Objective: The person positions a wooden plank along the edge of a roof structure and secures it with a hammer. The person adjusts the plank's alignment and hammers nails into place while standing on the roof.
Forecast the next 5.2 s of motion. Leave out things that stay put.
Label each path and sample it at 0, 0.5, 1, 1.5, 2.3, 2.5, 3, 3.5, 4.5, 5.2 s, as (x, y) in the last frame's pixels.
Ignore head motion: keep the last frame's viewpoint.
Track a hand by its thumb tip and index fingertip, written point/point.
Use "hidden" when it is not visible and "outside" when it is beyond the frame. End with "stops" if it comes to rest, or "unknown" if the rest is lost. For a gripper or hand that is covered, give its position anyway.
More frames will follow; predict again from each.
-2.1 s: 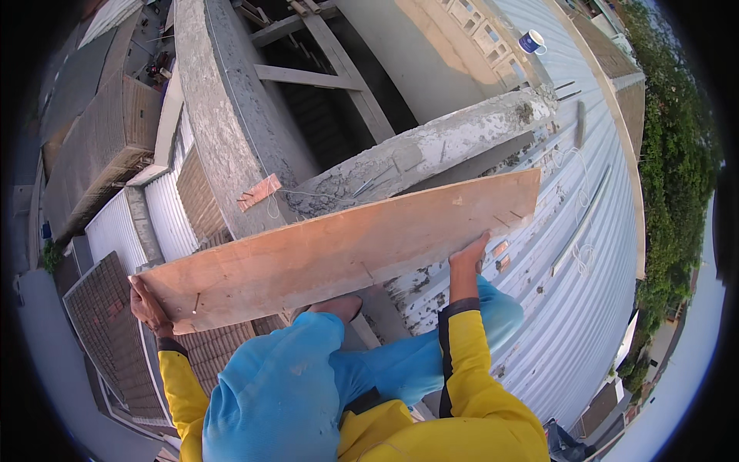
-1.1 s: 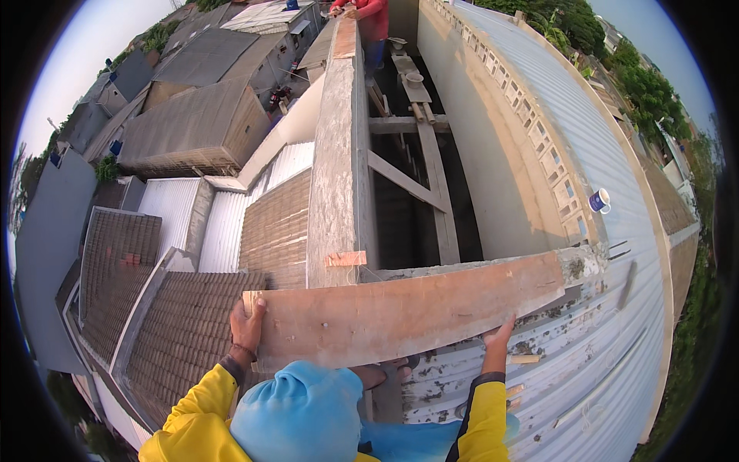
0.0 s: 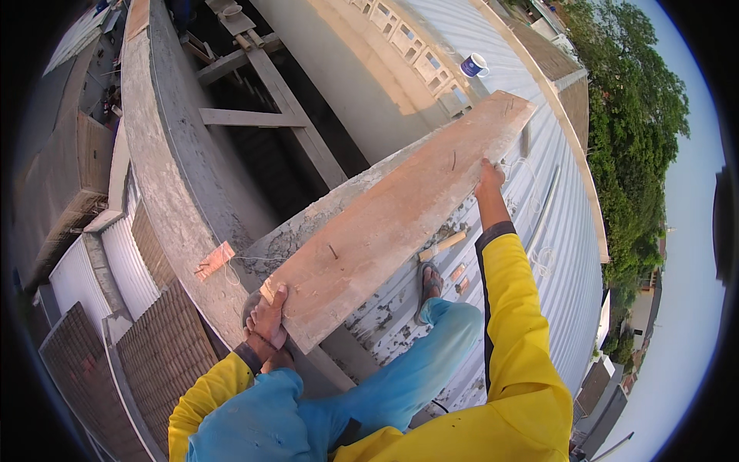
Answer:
wooden plank with protruding nails: (404, 208) (427, 193) (441, 192) (424, 176) (424, 165) (441, 140) stops
left hand: (280, 288)/(282, 280) (310, 257)/(313, 259) (331, 241)/(336, 248) (329, 234)/(335, 243) (149, 169)/(133, 173) (147, 141)/(126, 153) (147, 142)/(128, 152) (148, 153)/(132, 160) (143, 41)/(133, 39) (143, 41)/(133, 38)
right hand: (482, 156)/(486, 157) (498, 152)/(502, 154) (507, 146)/(511, 146) (465, 153)/(480, 153) (425, 151)/(456, 144) (301, 104)/(320, 88) (133, 114)/(129, 95) (132, 121)/(131, 104) stops

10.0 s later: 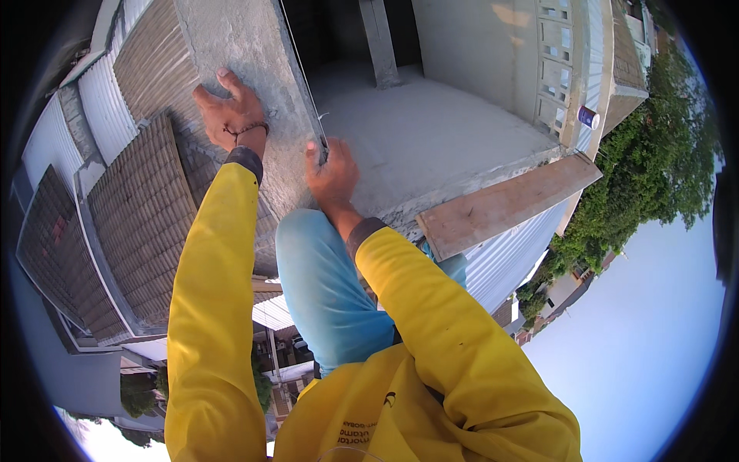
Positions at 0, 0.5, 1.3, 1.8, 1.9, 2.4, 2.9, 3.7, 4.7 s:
left hand: (227, 71)/(201, 92) outside/(176, 26) outside/(176, 26) outside/(172, 28) outside/(173, 29) outside/(185, 27) outside/(186, 29) outside/(179, 23) unknown
right hand: (309, 144)/(323, 142) (308, 147)/(324, 142) (308, 147)/(323, 142) (306, 146)/(320, 142) (306, 146)/(320, 143) (310, 147)/(323, 144) (313, 85)/(343, 69) unknown

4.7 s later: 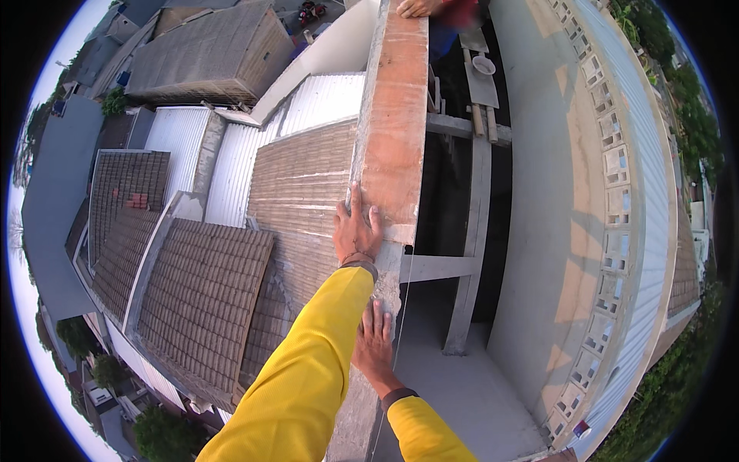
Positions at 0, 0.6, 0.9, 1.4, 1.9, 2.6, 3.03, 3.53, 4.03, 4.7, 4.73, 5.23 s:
claw hammer with yellow and black handle: hidden hidden hidden hidden outside outside outside outside outside outside outside (376, 28)
left hand: (374, 211)/(353, 183) (374, 213)/(353, 185) (373, 217)/(351, 188) (375, 220)/(354, 189) (378, 222)/(357, 192) (378, 223)/(357, 192) (380, 223)/(358, 192) (377, 224)/(356, 193) (377, 224)/(355, 193) (380, 227)/(358, 195) (380, 227)/(357, 195) (378, 219)/(356, 188)
right hand: (344, 336)/(352, 307) (344, 338)/(353, 310) (415, 223)/(437, 191) (420, 81)/(445, 50) (404, 87)/(415, 53) (395, 105)/(404, 75) (396, 104)/(404, 76) (396, 77)/(411, 58) (406, 33)/(435, 3) (422, 17)/outside (422, 18)/outside (461, 83)/(474, 73)

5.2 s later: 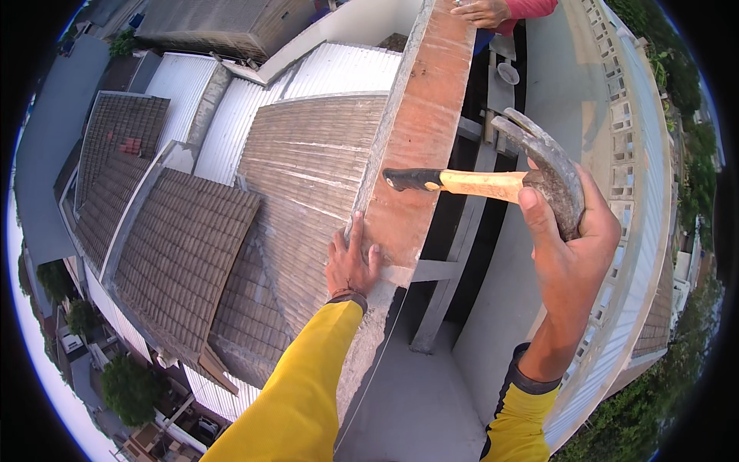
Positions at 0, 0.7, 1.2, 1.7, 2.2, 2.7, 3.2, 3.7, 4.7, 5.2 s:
claw hammer with yellow and black handle: (491, 185) (497, 183) (474, 146) (498, 64) (479, 21) (464, 6) (470, 4) (467, 8) outside outside
right hand: (525, 186)/(540, 166) (582, 158)/(521, 116) (413, 137)/(408, 154) (482, 115)/(492, 99) (477, 69)/(486, 59) (467, 51)/(478, 44) (473, 45)/(481, 39) (471, 49)/(477, 43) (485, 6)/outside (488, 11)/(501, 9)

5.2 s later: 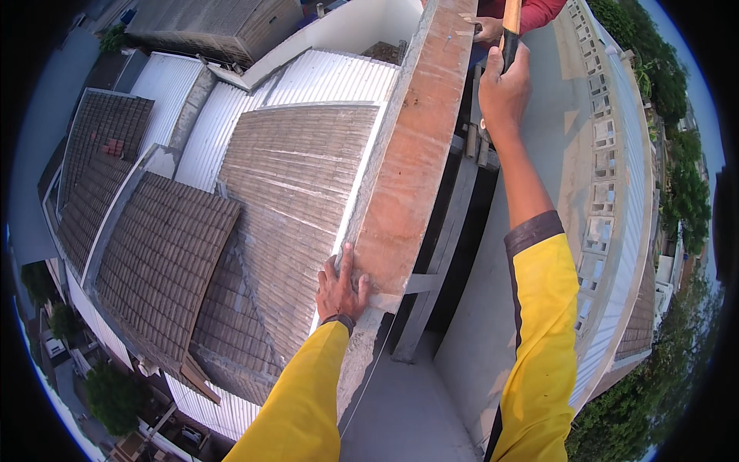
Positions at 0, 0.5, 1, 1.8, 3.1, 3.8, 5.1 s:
claw hammer with yellow and black handle: (510, 25) (472, 58) (481, 60) (494, 42) (505, 36) (529, 42) (371, 380)
right hand: (492, 48)/(504, 45) (468, 86)/(477, 85) (470, 83)/(480, 86) (481, 63)/(487, 68) (488, 58)/(495, 66) (504, 55)/(509, 67) (349, 394)/(352, 406)

